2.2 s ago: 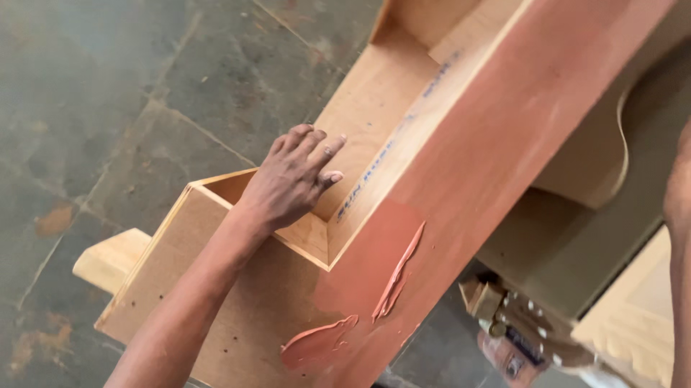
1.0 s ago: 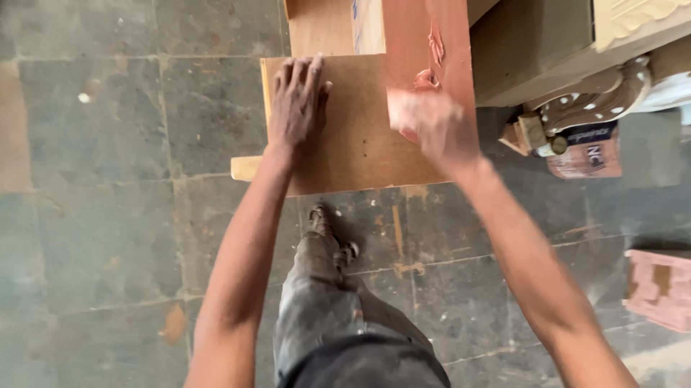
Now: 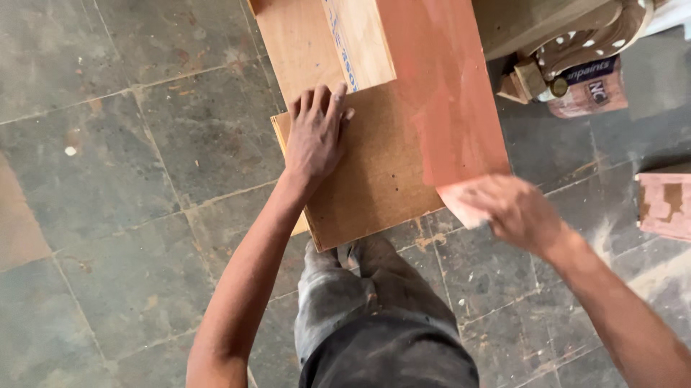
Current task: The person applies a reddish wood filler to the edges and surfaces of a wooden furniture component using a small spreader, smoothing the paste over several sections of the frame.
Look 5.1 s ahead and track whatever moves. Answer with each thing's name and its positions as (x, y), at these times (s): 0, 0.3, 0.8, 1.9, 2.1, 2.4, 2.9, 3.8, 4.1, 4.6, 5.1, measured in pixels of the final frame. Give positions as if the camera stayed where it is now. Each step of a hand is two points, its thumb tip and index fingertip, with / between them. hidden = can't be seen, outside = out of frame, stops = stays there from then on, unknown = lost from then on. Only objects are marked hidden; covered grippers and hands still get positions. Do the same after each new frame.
flat metal putty spreader: (464, 205) (485, 131) (495, 162) (492, 172) (446, 208) (459, 186) (476, 167) (409, 198) (437, 198) (347, 227) (356, 217)
left hand: (350, 112)/(343, 83) (344, 110)/(336, 80) (344, 108)/(334, 80) (342, 94)/(327, 66) (341, 93)/(326, 63) (343, 93)/(326, 62) (341, 90)/(325, 61) (346, 87)/(331, 56) (342, 97)/(329, 69) (357, 115)/(348, 79) (358, 121)/(359, 80)
right hand: (487, 197)/(459, 190) (493, 138)/(480, 125) (503, 151)/(487, 149) (505, 181)/(489, 166) (445, 211)/(444, 197) (465, 185)/(448, 172) (507, 159)/(461, 160) (417, 203)/(415, 185) (453, 215)/(433, 201) (358, 242)/(349, 222) (366, 224)/(359, 213)

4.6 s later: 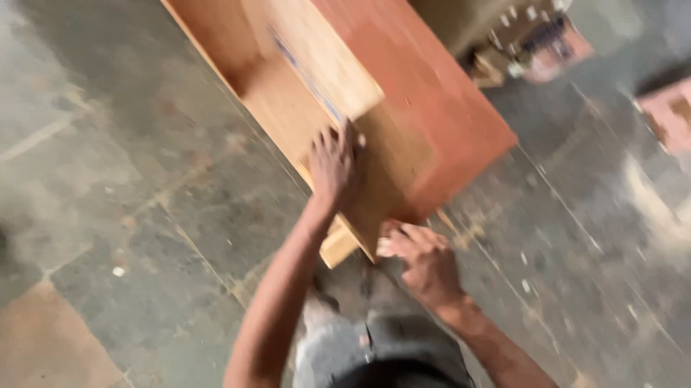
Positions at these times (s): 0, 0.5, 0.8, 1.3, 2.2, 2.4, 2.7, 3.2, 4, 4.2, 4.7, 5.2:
flat metal putty spreader: (393, 239) (398, 227) (414, 238) (361, 271) (411, 274) (374, 260) (340, 234) (371, 235) (291, 210) (372, 272) (262, 153) (350, 163)
left hand: (363, 141)/(344, 115) (366, 147)/(354, 113) (362, 145)/(350, 109) (359, 143)/(346, 110) (365, 162)/(385, 148) (357, 165)/(396, 160) (365, 157)/(405, 148) (365, 161)/(398, 155) (359, 169)/(390, 167) (357, 168)/(388, 171) (352, 171)/(395, 170) (344, 110)/(367, 110)
right hand: (409, 250)/(393, 234) (409, 229)/(399, 223) (427, 244)/(412, 242) (384, 278)/(371, 265) (408, 278)/(418, 266) (376, 273)/(383, 257) (321, 243)/(337, 221) (361, 250)/(368, 236) (291, 222)/(306, 205) (348, 279)/(369, 262) (257, 171)/(277, 160) (327, 175)/(345, 159)

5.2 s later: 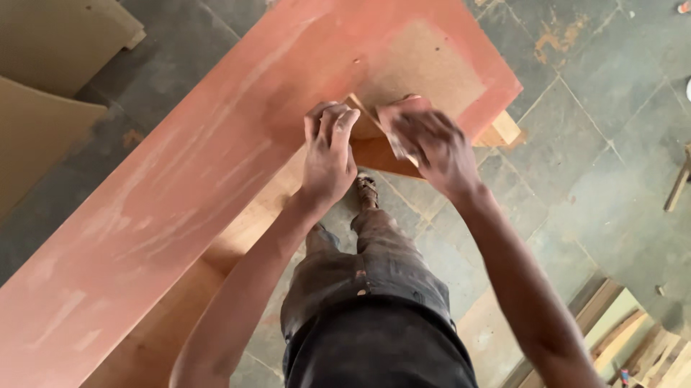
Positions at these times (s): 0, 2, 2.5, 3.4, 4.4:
flat metal putty spreader: (399, 124) outside (376, 28) (459, 61) hidden
left hand: (342, 138)/(356, 110) (314, 162)/(326, 144) (314, 151)/(319, 133) (369, 150)/(392, 127) (450, 160)/(445, 142)
right hand: (413, 146)/(400, 129) outside (394, 26)/(366, 25) (471, 70)/(442, 65) unknown

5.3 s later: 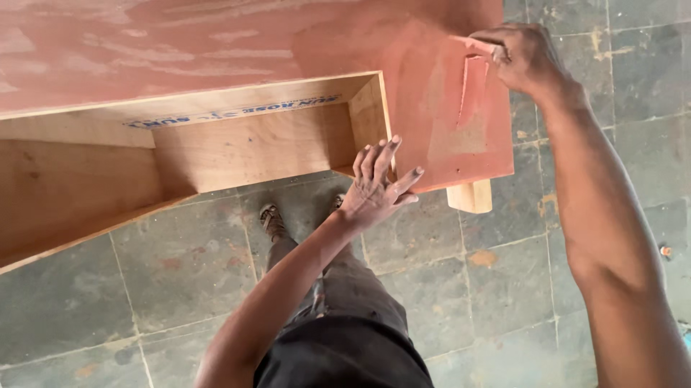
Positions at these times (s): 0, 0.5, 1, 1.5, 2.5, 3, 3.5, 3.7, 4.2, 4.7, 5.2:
flat metal putty spreader: (478, 46) (495, 182) (145, 58) outside outside (14, 71) (38, 120) (19, 80) (43, 63) (4, 75) (9, 125)
left hand: (420, 198)/(425, 167) (414, 200)/(416, 172) (91, 155)/(32, 144) outside outside outside outside outside (29, 181)/outside (31, 170)/outside (28, 167)/outside
right hand: (490, 47)/(470, 35) (499, 187)/(486, 171) (162, 76)/(168, 68) outside outside (43, 82)/(11, 70) (71, 137)/(48, 140) (20, 75)/outside (64, 57)/(29, 68) (32, 67)/(2, 83) (1, 96)/(14, 108)

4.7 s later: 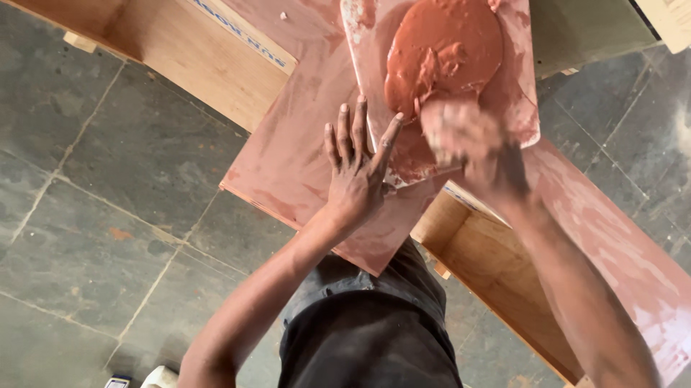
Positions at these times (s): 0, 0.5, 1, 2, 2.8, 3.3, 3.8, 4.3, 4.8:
flat metal putty spreader: (445, 129) (415, 155) (453, 168) (455, 142) (441, 148) (443, 167) (502, 153) (430, 142) (444, 161)
left hand: (387, 180)/(399, 116) (386, 176)/(387, 115) (383, 180)/(388, 110) (390, 179)/(387, 113) (393, 179)/(385, 115) (382, 168)/(385, 111) (392, 173)/(400, 104) (379, 159)/(392, 107) (376, 149)/(390, 98)
right hand: (467, 143)/(441, 134) (440, 146)/(429, 150) (472, 167)/(451, 159) (469, 141)/(450, 138) (470, 156)/(444, 140) (460, 164)/(445, 157) (493, 165)/(502, 150) (449, 161)/(433, 148) (465, 166)/(439, 160)

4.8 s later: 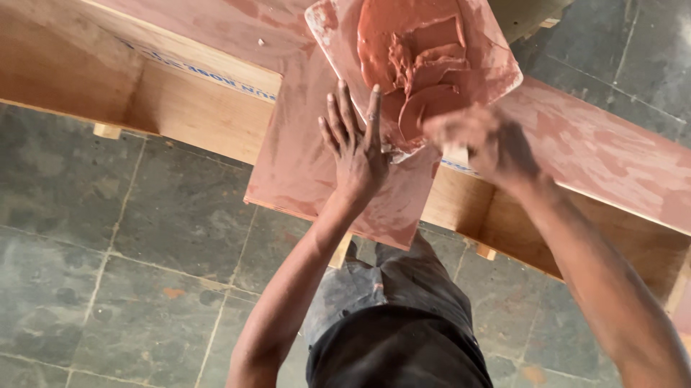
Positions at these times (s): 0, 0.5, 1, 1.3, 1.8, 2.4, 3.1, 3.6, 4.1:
flat metal putty spreader: (445, 131) (411, 144) (576, 219) outside (683, 335) (686, 290) (646, 308) (650, 254) outside
left hand: (378, 139)/(375, 87) (374, 139)/(354, 84) (514, 153)/(524, 119) (618, 259)/(649, 241) (604, 280)/(634, 267) (584, 322)/(605, 299) (586, 300)/(579, 270) (599, 304)/(586, 260) (604, 305)/(595, 259)
right hand: (466, 130)/(439, 131) (433, 136)/(414, 140) (581, 235)/(579, 222) outside (683, 338)/(681, 323) (686, 297)/(678, 285) (658, 308)/(638, 303) (670, 263)/(662, 250) outside

